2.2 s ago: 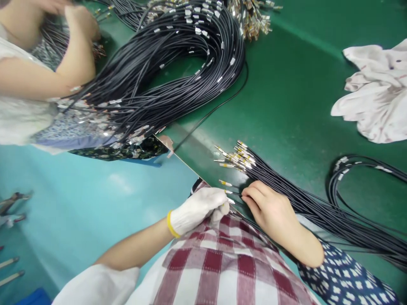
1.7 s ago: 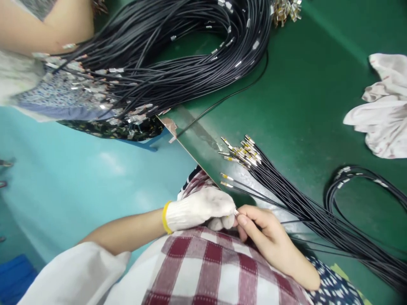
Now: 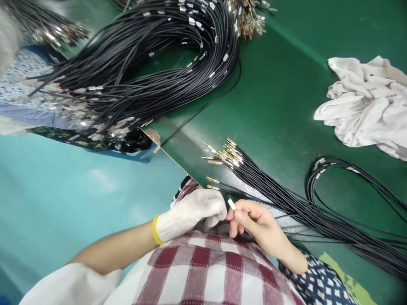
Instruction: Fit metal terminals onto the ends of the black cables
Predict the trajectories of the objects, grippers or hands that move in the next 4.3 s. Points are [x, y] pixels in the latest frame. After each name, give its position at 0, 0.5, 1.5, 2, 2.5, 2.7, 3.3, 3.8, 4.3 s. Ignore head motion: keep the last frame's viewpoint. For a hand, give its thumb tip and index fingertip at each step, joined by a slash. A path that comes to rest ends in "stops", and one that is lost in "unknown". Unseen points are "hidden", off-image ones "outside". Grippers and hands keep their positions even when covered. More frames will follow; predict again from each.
black cable with metal terminal: [232, 205] [242, 206] [244, 203] [244, 203] [242, 199] [237, 204] [228, 211] [213, 208] [213, 208]
left hand: [227, 205]/[219, 220] [241, 205]/[243, 203] [247, 201]/[241, 204] [247, 200]/[240, 204] [227, 202]/[231, 207] [215, 197]/[214, 205] [210, 199]/[202, 215] [194, 186]/[191, 199] [197, 187]/[197, 197]
right hand: [234, 211]/[227, 223] [240, 209]/[232, 224] [244, 204]/[238, 222] [243, 203]/[239, 220] [246, 204]/[239, 220] [242, 208]/[235, 223] [234, 215]/[222, 223] [229, 204]/[228, 203] [233, 193]/[234, 198]

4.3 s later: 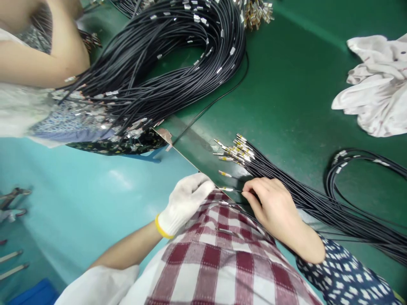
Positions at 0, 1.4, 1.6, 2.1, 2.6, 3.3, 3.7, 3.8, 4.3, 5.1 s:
black cable with metal terminal: [228, 189] [275, 195] [276, 193] [275, 194] [274, 194] [271, 191] [268, 194] [267, 193] [271, 201] [265, 197]
left hand: [208, 184]/[209, 193] [260, 194]/[266, 200] [261, 194]/[265, 201] [261, 194]/[264, 200] [263, 193]/[263, 198] [255, 189]/[259, 195] [251, 192]/[259, 195] [253, 192]/[259, 196] [259, 198]/[260, 204] [248, 187]/[252, 204]
right hand: [246, 189]/[246, 194] [259, 197]/[259, 213] [260, 198]/[260, 214] [260, 197]/[260, 214] [260, 197]/[261, 215] [263, 196]/[260, 210] [260, 196]/[258, 211] [258, 198]/[258, 212] [257, 202]/[259, 219] [260, 200]/[254, 211]

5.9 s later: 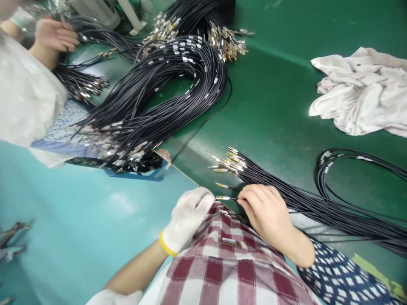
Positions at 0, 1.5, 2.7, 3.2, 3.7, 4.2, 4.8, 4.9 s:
black cable with metal terminal: [225, 198] [234, 234] [237, 228] [223, 216] hidden hidden hidden hidden
black cable with metal terminal: [223, 186] [223, 186] hidden [220, 205] [221, 217] [221, 222] [222, 231] [222, 233]
left hand: [208, 195]/[211, 205] [228, 233]/[227, 241] [235, 223]/[228, 242] [208, 200]/[211, 206] [216, 213]/[218, 225] [217, 219]/[211, 232] [226, 226]/[217, 238] [226, 229]/[215, 238]
right hand: [241, 198]/[241, 202] [234, 236]/[242, 252] [236, 231]/[245, 247] [232, 204]/[237, 205] [227, 217]/[232, 234] [228, 224]/[231, 238] [228, 232]/[242, 251] [229, 234]/[243, 251]

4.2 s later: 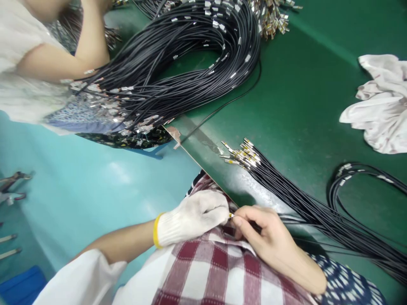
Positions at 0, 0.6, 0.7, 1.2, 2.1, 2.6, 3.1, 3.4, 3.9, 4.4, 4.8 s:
black cable with metal terminal: [231, 216] [233, 224] [232, 225] [235, 223] [239, 236] [239, 234] [236, 224] [232, 231] [235, 235] stops
left hand: [223, 210]/[215, 222] [232, 220]/[220, 229] [231, 222]/[218, 228] [238, 219]/[225, 234] [243, 234]/[224, 245] [243, 233]/[226, 243] [246, 195]/[243, 209] [280, 189]/[281, 213] [275, 181]/[288, 217] [277, 185]/[284, 215] [274, 181]/[286, 221]
right hand: [234, 218]/[234, 232] [233, 225]/[243, 245] [232, 227]/[243, 245] [237, 226]/[240, 244] [239, 237]/[242, 257] [238, 234]/[242, 256] [239, 229]/[246, 248] [234, 233]/[246, 253] [235, 236]/[248, 255] [236, 235]/[248, 256] [238, 234]/[251, 255]

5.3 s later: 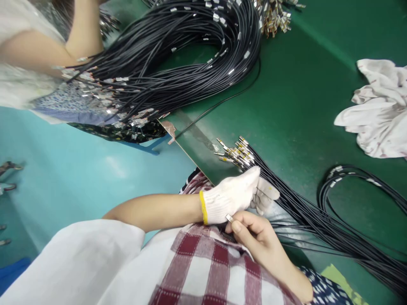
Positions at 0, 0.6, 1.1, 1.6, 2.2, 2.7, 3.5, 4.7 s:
black cable with metal terminal: [230, 218] [245, 204] [253, 197] [253, 193] [252, 202] [252, 199] [252, 197] hidden
left hand: [260, 163]/[275, 197] [260, 186]/[257, 194] [243, 190]/[250, 199] [244, 194]/[249, 199] [254, 198]/[257, 200] [251, 194]/[252, 196] [253, 188]/[258, 198] [217, 176]/[224, 170]
right hand: [232, 221]/[229, 237] [245, 211]/[239, 221] [250, 203]/[245, 209] [252, 199]/[244, 209] [248, 205]/[240, 222] [247, 202]/[241, 222] [254, 200]/[243, 216] [258, 187]/[256, 188]

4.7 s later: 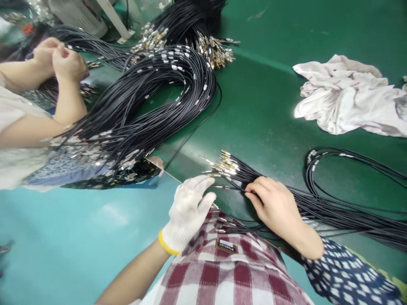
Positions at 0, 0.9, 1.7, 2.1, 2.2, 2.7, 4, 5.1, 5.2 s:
black cable with metal terminal: [220, 187] [229, 198] [225, 210] [226, 215] [226, 216] [231, 225] [230, 219] hidden hidden
black cable with metal terminal: hidden [228, 178] [228, 178] [228, 178] [228, 178] [228, 178] [228, 178] [230, 203] [231, 206]
left hand: [209, 192]/[214, 184] [216, 191]/[220, 197] [215, 209]/[212, 223] [222, 211]/[218, 227] [224, 208]/[220, 227] [229, 219]/[222, 241] [227, 213]/[219, 235] [220, 199]/[220, 212] [220, 201]/[219, 215]
right hand: [249, 190]/[249, 192] [249, 206]/[246, 206] [226, 209]/[227, 229] [226, 216]/[229, 233] [227, 216]/[229, 233] [231, 227]/[231, 247] [229, 224]/[229, 235] [235, 204]/[234, 210] [233, 206]/[237, 220]

